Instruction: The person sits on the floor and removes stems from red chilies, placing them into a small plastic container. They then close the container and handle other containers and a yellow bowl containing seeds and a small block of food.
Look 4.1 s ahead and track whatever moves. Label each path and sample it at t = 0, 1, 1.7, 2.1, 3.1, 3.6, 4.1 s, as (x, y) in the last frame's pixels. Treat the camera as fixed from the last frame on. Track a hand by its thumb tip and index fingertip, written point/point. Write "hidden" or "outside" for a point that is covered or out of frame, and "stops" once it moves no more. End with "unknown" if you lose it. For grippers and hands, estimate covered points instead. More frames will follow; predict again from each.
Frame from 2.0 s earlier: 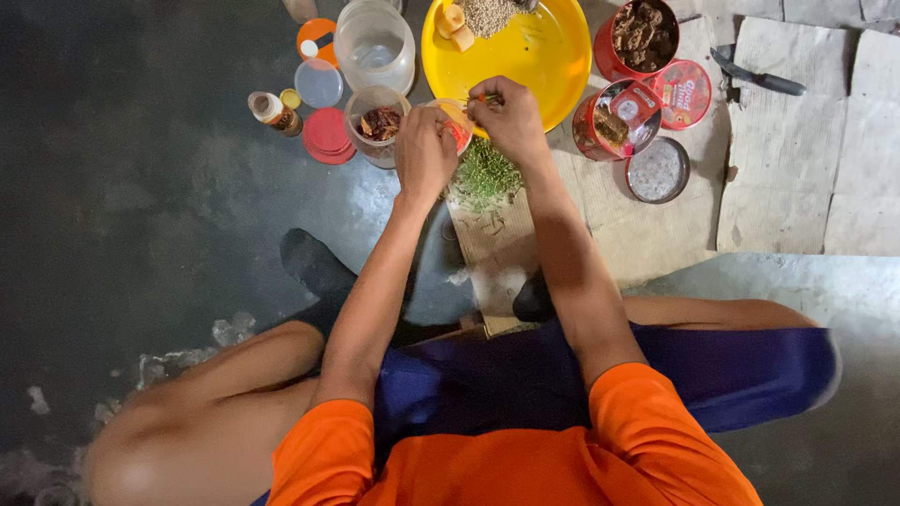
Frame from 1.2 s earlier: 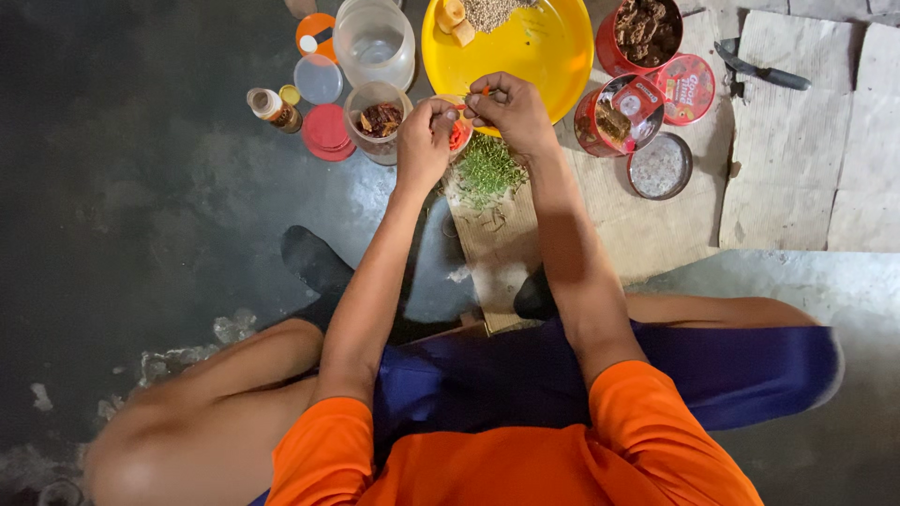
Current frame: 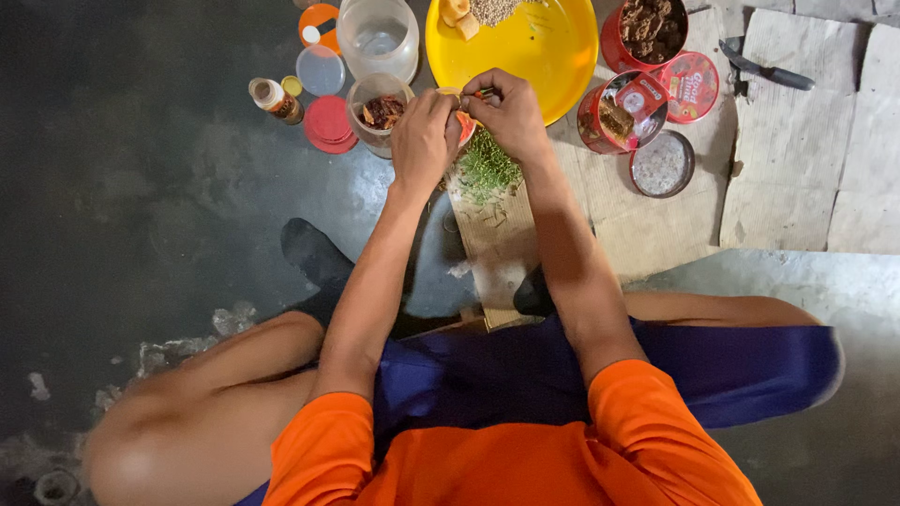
handful of red chilies: (480, 96) (493, 88) (486, 98) (507, 89) (495, 94) (472, 107) (495, 97)
left hand: (453, 115)/(451, 101) (451, 107)/(446, 97) (481, 117)/(466, 90) (476, 121)/(473, 99) (475, 109)/(465, 107) (456, 119)/(449, 125) (487, 131)/(461, 110)
right hand: (467, 102)/(469, 91) (475, 94)/(478, 87) (484, 106)/(484, 92) (499, 98)/(496, 84) (485, 104)/(483, 97) (469, 109)/(468, 99) (492, 102)/(485, 94)

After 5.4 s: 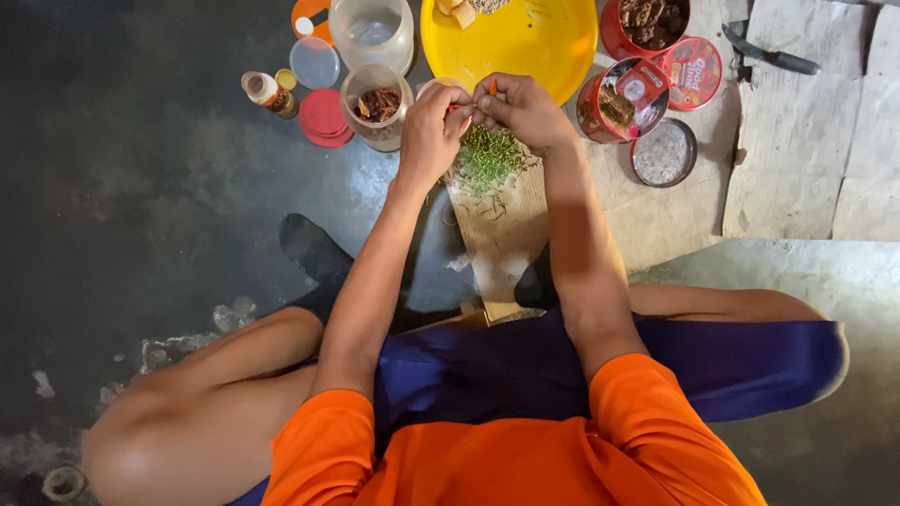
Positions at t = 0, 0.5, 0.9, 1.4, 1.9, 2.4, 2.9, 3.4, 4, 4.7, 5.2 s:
handful of red chilies: (488, 91) (488, 96) (497, 96) (481, 110) (485, 100) (487, 95) (487, 95) (487, 95) (488, 109) (493, 120) (498, 124)
left hand: (466, 110)/(463, 101) (471, 114)/(467, 103) (451, 117)/(448, 100) (471, 117)/(470, 102) (469, 110)/(466, 101) (456, 113)/(452, 105) (497, 132)/(503, 104) (484, 153)/(473, 122) (484, 157)/(475, 123) (486, 151)/(478, 116) (489, 145)/(486, 121)
right hand: (480, 101)/(477, 104) (487, 104)/(481, 110) (488, 110)/(490, 117) (480, 124)/(468, 114) (478, 105)/(482, 99) (496, 109)/(499, 112) (533, 84)/(530, 79) (503, 119)/(508, 107) (487, 118)/(483, 103) (486, 129)/(482, 123) (488, 142)/(483, 127)

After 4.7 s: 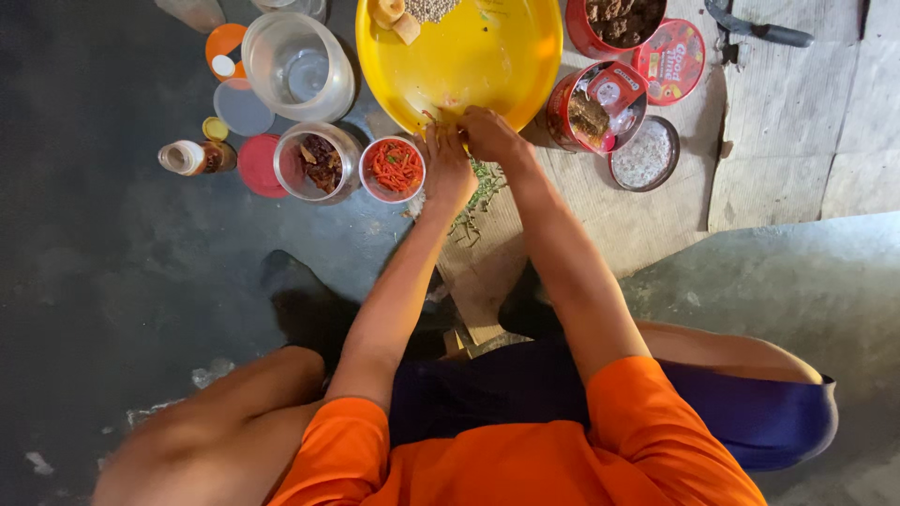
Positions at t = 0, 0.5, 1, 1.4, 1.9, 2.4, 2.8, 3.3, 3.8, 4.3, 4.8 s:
handful of red chilies: (463, 134) (469, 137) (476, 121) (477, 108) (451, 137) (458, 141) (458, 138) (448, 143) (454, 151) stops
left hand: (462, 162)/(450, 126) (464, 157)/(457, 132) (470, 154)/(468, 120) (469, 132)/(452, 98) (448, 132)/(444, 108) (449, 131)/(447, 119) (449, 132)/(443, 127) (424, 145)/(418, 123) (453, 143)/(447, 136) (449, 139)/(440, 129) (455, 140)/(449, 134)
right hand: (461, 137)/(457, 131) (464, 150)/(458, 135) (471, 122)/(468, 114) (481, 105)/(477, 95) (471, 115)/(458, 109) (480, 118)/(475, 110) (470, 116)/(470, 110) (460, 126)/(457, 119) (468, 125)/(466, 124) (475, 126)/(469, 117) (475, 118)/(472, 115)

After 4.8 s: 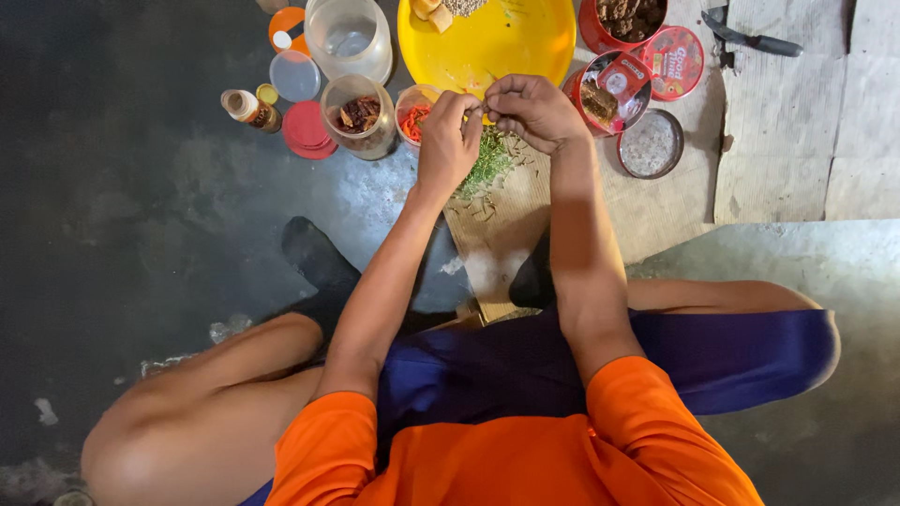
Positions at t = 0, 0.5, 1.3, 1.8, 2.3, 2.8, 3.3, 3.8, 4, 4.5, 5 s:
handful of red chilies: (485, 110) (461, 102) (465, 104) (490, 105) (477, 109) (476, 104) (493, 110) (498, 112) (489, 116) (475, 114) (477, 116)
left hand: (478, 114)/(473, 107) (459, 103)/(447, 103) (431, 92)/(422, 95) (473, 119)/(466, 99) (473, 120)/(470, 104) (471, 115)/(469, 104) (446, 110)/(441, 104) (467, 117)/(467, 97) (478, 123)/(480, 104) (471, 124)/(465, 112) (474, 125)/(463, 113)
right hand: (496, 99)/(493, 96) (469, 97)/(469, 96) (466, 102)/(465, 100) (499, 96)/(492, 83) (485, 106)/(485, 96) (489, 103)/(490, 94) (490, 109)/(492, 100) (504, 118)/(487, 92) (492, 116)/(477, 89) (488, 115)/(482, 107) (480, 113)/(479, 114)

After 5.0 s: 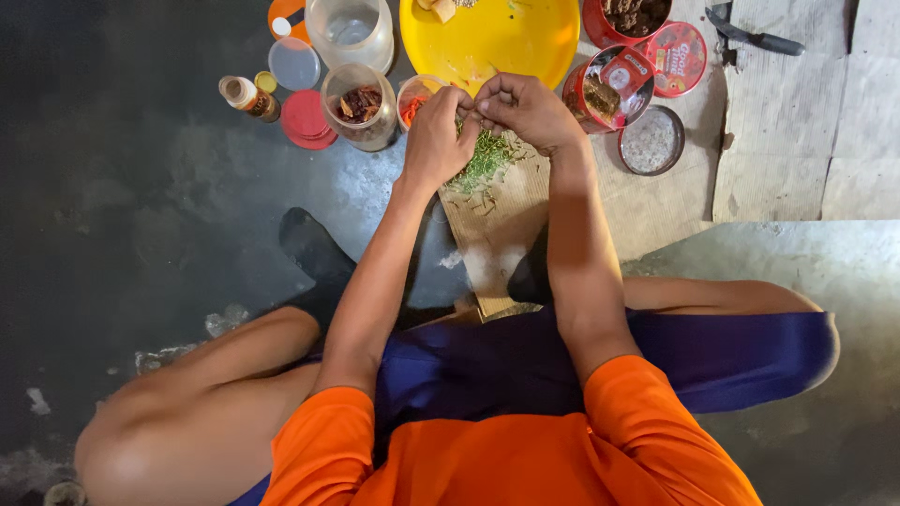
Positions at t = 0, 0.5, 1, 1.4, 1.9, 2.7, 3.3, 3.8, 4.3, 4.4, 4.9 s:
handful of red chilies: (478, 107) (500, 104) (495, 97) (476, 103) (480, 104) (476, 99) (486, 96) (485, 96) (477, 95) stops
left hand: (474, 117)/(464, 104) (467, 120)/(465, 109) (433, 111)/(427, 96) (465, 110)/(461, 105) (460, 106)/(454, 99) (443, 103)/(434, 95) (448, 105)/(443, 99) (480, 112)/(468, 93) (474, 111)/(465, 93) (474, 110)/(462, 97) (470, 113)/(464, 102)
right hand: (481, 105)/(480, 105) (484, 112)/(486, 114) (485, 98)/(484, 97) (479, 104)/(476, 104) (480, 102)/(479, 107) (458, 108)/(456, 105) (484, 100)/(470, 65) (490, 99)/(479, 89) (489, 97)/(483, 88) (488, 97)/(482, 89) (482, 99)/(482, 89)

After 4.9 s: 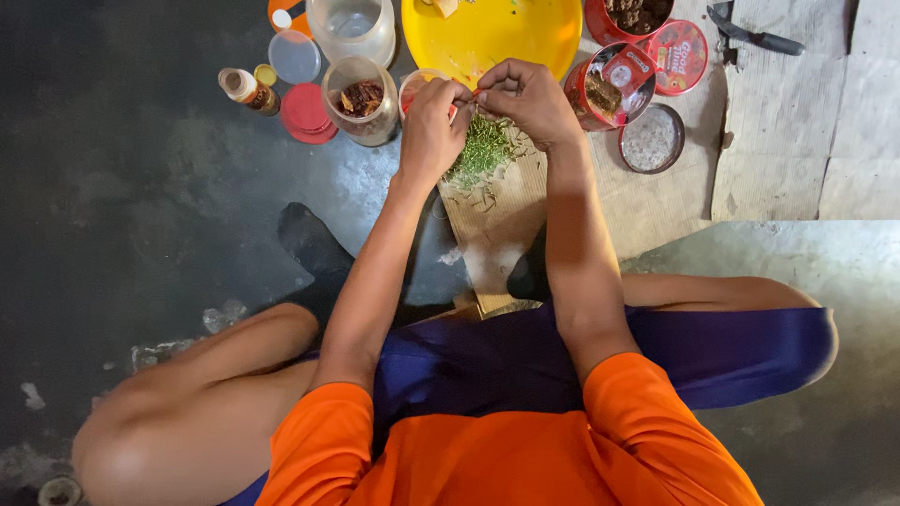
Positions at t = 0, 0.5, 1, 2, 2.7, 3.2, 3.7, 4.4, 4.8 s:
handful of red chilies: (475, 94) (470, 91) (459, 97) (479, 98) (452, 102) hidden hidden hidden hidden
left hand: (470, 109)/(464, 98) (461, 103)/(461, 91) (440, 121)/(447, 98) (480, 106)/(469, 93) (443, 100)/(432, 99) (479, 117)/(476, 111) (481, 139)/(483, 117) (490, 140)/(483, 115) (491, 136)/(484, 111)
right hand: (482, 96)/(483, 86) (475, 91)/(478, 85) (462, 99)/(465, 96) (479, 105)/(484, 93) (454, 106)/(456, 97) (501, 79)/(501, 68) (508, 107)/(507, 100) (502, 110)/(508, 106) (492, 96)/(502, 90)

